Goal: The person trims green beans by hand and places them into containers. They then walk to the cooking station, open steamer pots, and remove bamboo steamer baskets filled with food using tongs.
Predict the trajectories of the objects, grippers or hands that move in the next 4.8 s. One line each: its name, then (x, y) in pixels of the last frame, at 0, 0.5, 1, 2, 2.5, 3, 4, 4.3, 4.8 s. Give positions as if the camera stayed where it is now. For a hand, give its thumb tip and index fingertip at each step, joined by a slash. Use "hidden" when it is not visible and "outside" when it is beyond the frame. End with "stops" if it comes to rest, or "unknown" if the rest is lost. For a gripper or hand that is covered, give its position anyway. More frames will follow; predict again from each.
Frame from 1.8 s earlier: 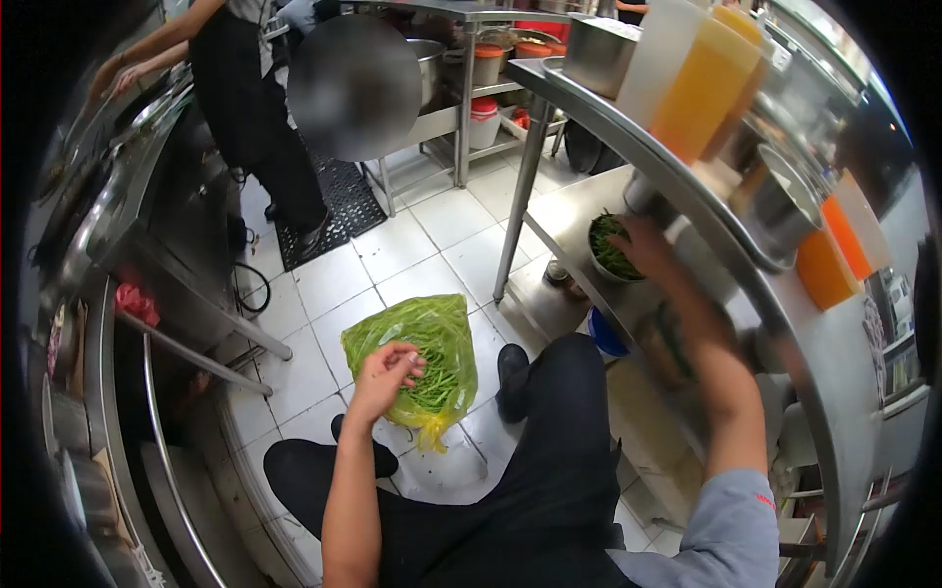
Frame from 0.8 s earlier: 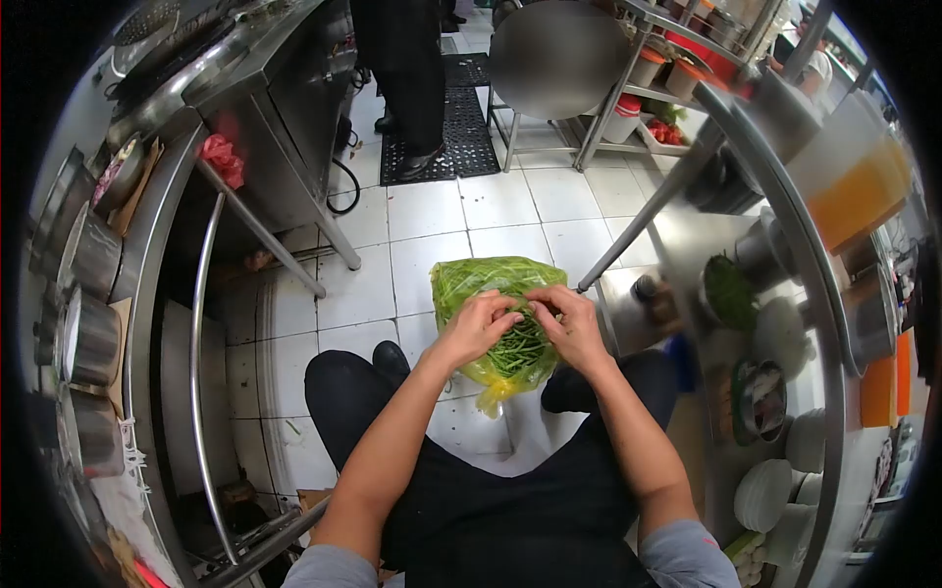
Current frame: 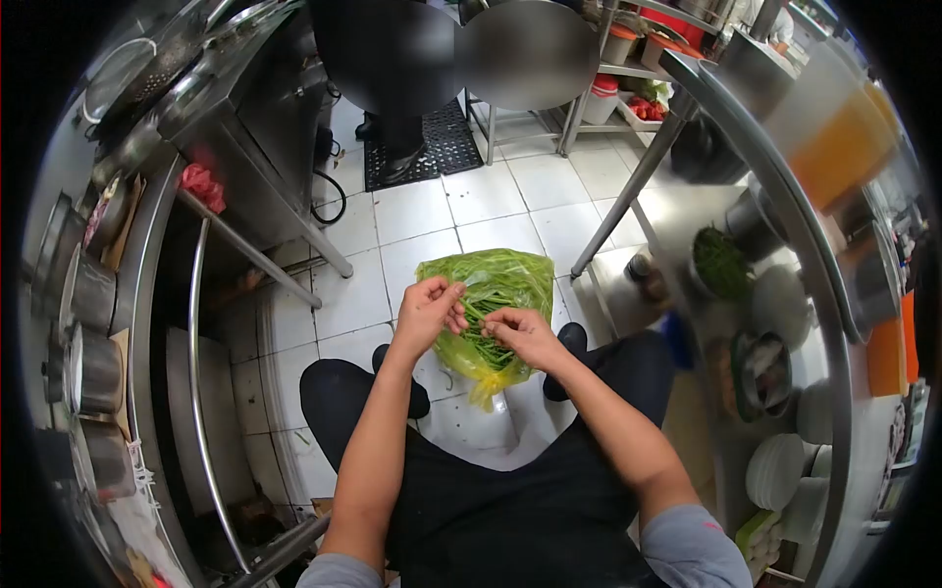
handful of green beans: (453, 301) (418, 272) (489, 299) (450, 295) (415, 278) (475, 309) (427, 277) (395, 279) (477, 313)
left hand: (460, 284)/(462, 297) (423, 266)/(431, 277) (496, 316)/(496, 299) (461, 289)/(462, 304) (421, 267)/(430, 282) (483, 317)/(479, 317) (429, 266)/(442, 277) (390, 261)/(404, 272) (484, 321)/(475, 315)
right hand: (491, 325)/(482, 323) (489, 316)/(501, 310) (507, 295)/(513, 289) (484, 329)/(478, 333) (470, 317)/(472, 309) (503, 303)/(500, 300) (500, 300)/(493, 295) (456, 325)/(453, 317) (506, 310)/(510, 304)

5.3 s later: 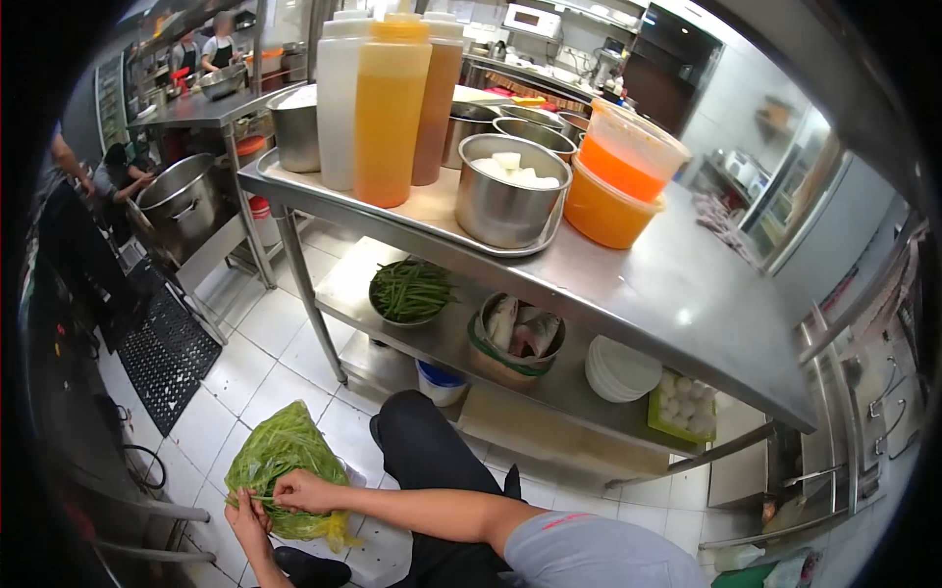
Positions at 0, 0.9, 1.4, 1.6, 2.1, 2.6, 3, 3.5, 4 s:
handful of green beans: (244, 500) (230, 506) (268, 485) (295, 477) (269, 481) (240, 484) (280, 473) (292, 487) (264, 480)
left hand: (237, 488)/(249, 495) (226, 492)/(235, 497) (256, 494)/(255, 487) (284, 493)/(279, 486) (253, 485)/(263, 491) (220, 488)/(234, 492) (264, 487)/(255, 481) (286, 501)/(280, 496) (251, 485)/(264, 490)
right hand: (275, 500)/(278, 504) (296, 494)/(292, 489) (292, 483)/(294, 480) (284, 482)/(286, 478) (283, 480)/(278, 475) (290, 469)/(284, 462) (296, 483)/(306, 475) (296, 485)/(302, 481) (289, 488)/(285, 488)

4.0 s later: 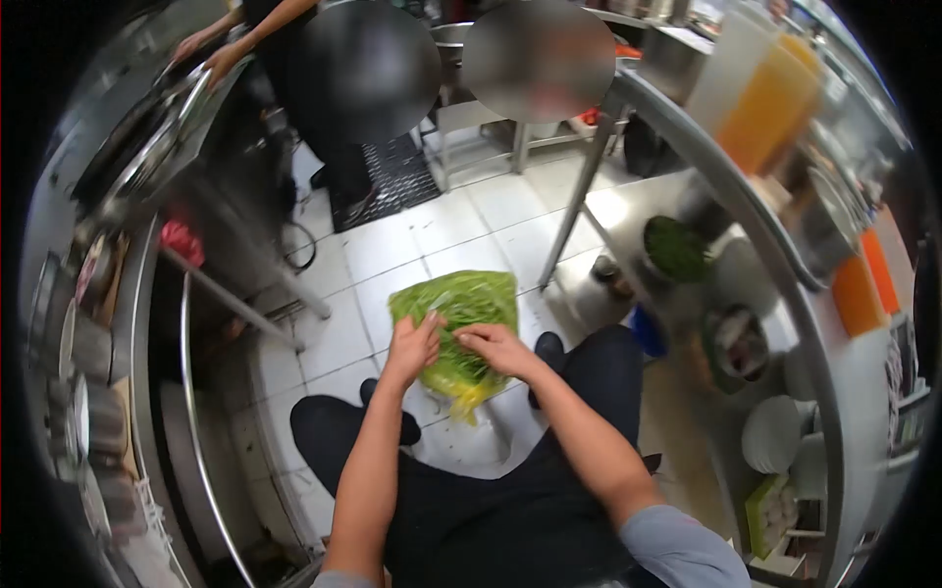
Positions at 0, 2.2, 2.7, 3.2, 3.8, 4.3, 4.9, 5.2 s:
small steel bowl: (674, 250) (674, 250) (674, 250) (674, 250) (674, 250) (674, 250) (675, 250) (697, 233)
handful of green beans: (424, 319) (394, 292) (215, 217) (544, 316) stops
white plastic colander basket: hidden hidden (562, 361) (516, 351) (505, 331) (534, 318) (554, 289) (574, 271)
round container of fish: (733, 347) (733, 347) (733, 347) (733, 347) (737, 344) (753, 363) (755, 370) (755, 370)
left hand: (434, 313)/(441, 325) (418, 287)/(416, 308) (237, 304)/(223, 287) (427, 359)/(397, 301) (364, 328)/(368, 308) (391, 300)/(394, 282) (419, 258)/(415, 256) (449, 233)/(448, 234)

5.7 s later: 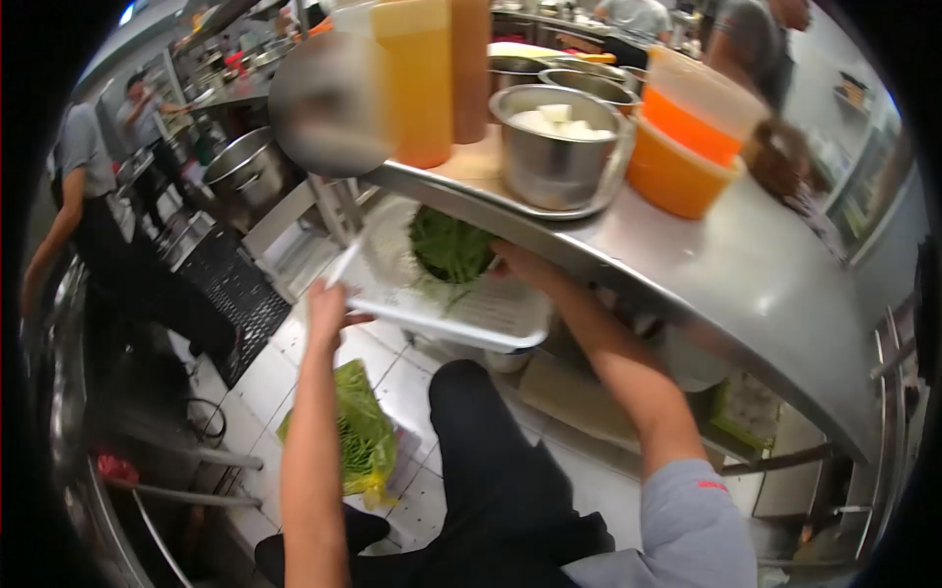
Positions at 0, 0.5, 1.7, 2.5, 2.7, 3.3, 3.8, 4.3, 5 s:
small steel bowl: (450, 244) (463, 220) (354, 418) (334, 451) (334, 452) (351, 457) (515, 497) (681, 560) (779, 558)
white plastic colander basket: (446, 287) (472, 277) (455, 275) (455, 275) (455, 275) (455, 275) (455, 275) hidden hidden
left hand: (342, 287)/(345, 285) (382, 261)/(385, 271) (297, 497)/(292, 494) (297, 490)/(297, 484) (298, 489)/(300, 484) (274, 481)/(288, 486) (318, 533)/(321, 532) (331, 583)/(331, 575) outside
right hand: (485, 243)/(482, 245) (523, 235)/(531, 230) (395, 394)/(393, 396) (362, 434)/(376, 435) (385, 421)/(392, 428) (373, 435)/(384, 429) (570, 529)/(574, 526) (723, 579)/(715, 583) (805, 584)/(798, 586)

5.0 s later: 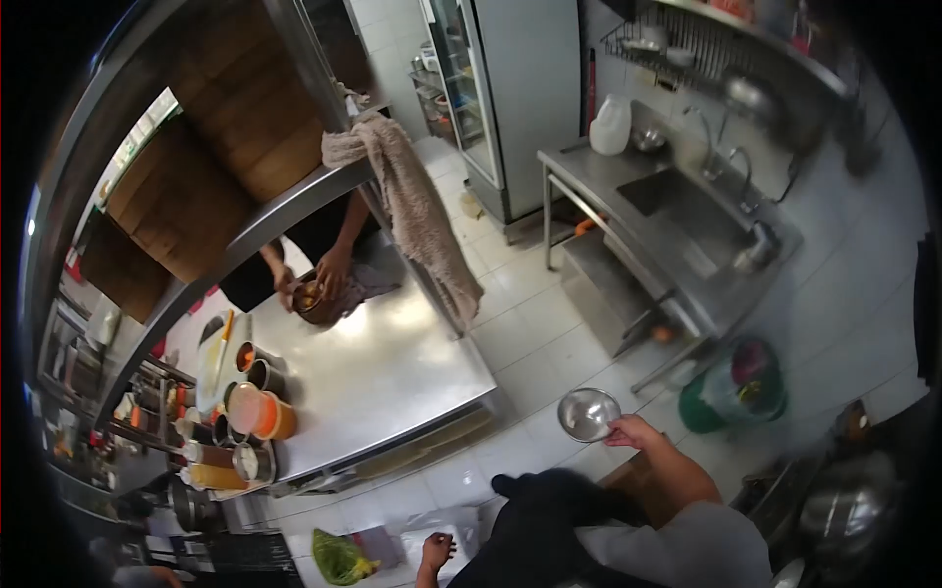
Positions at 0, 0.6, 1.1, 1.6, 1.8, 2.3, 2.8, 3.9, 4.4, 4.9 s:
small steel bowl: (587, 415) (640, 212) (637, 136) stops
metal tongs with black grips: hidden hidden (649, 314) (649, 314) (649, 314) (649, 313) (650, 313) (622, 208) (850, 421) outside
left hand: (450, 537)/(449, 540) (515, 480)/(510, 485) (557, 385)/(554, 393) (559, 373)/(556, 375) (588, 367)/(585, 365) (646, 396)/(646, 385) (655, 304)/(640, 292) (631, 164)/(625, 182) (860, 378)/(848, 385) unknown
right hand: (609, 426)/(607, 429) (658, 214)/(653, 217) (640, 179)/(638, 184) (686, 373)/(680, 379) (668, 496)/(659, 499) (556, 560)/(555, 563) outside (767, 551)/(750, 568) (783, 551)/(785, 562) outside

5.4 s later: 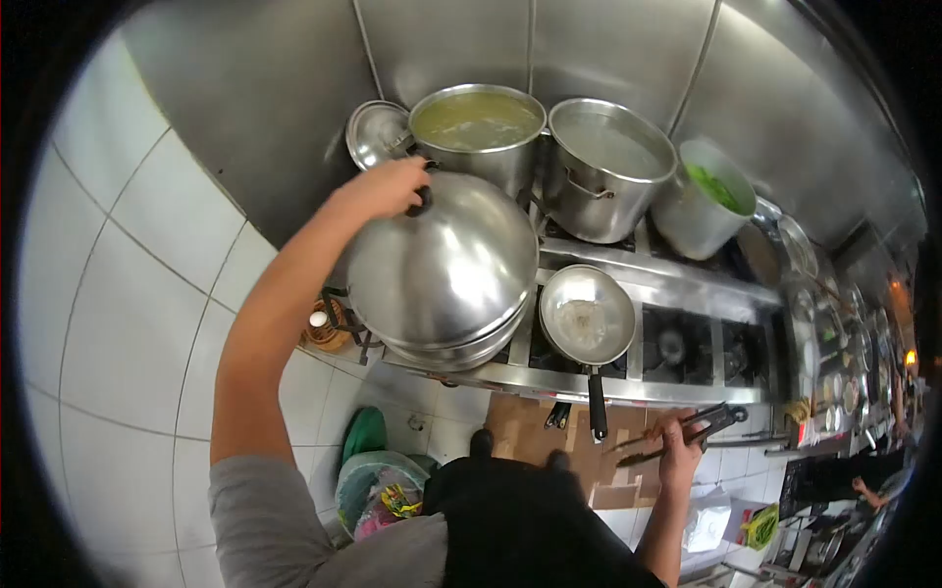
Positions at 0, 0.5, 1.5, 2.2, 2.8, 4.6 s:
metal tongs with black grips: (681, 434) (563, 295) (744, 398) outside hidden hidden
domed steel steamer lid: (440, 257) (383, 207) (426, 244) (571, 386) hidden hidden
bamboo steamer basket with white buns: hidden (421, 301) (622, 347) outside outside outside
left hand: (416, 204)/(420, 190) (314, 162)/(319, 154) (365, 176)/(370, 161) unknown
right hand: (670, 420)/(669, 421) (538, 269)/(536, 288) (758, 364)/(744, 392) unknown

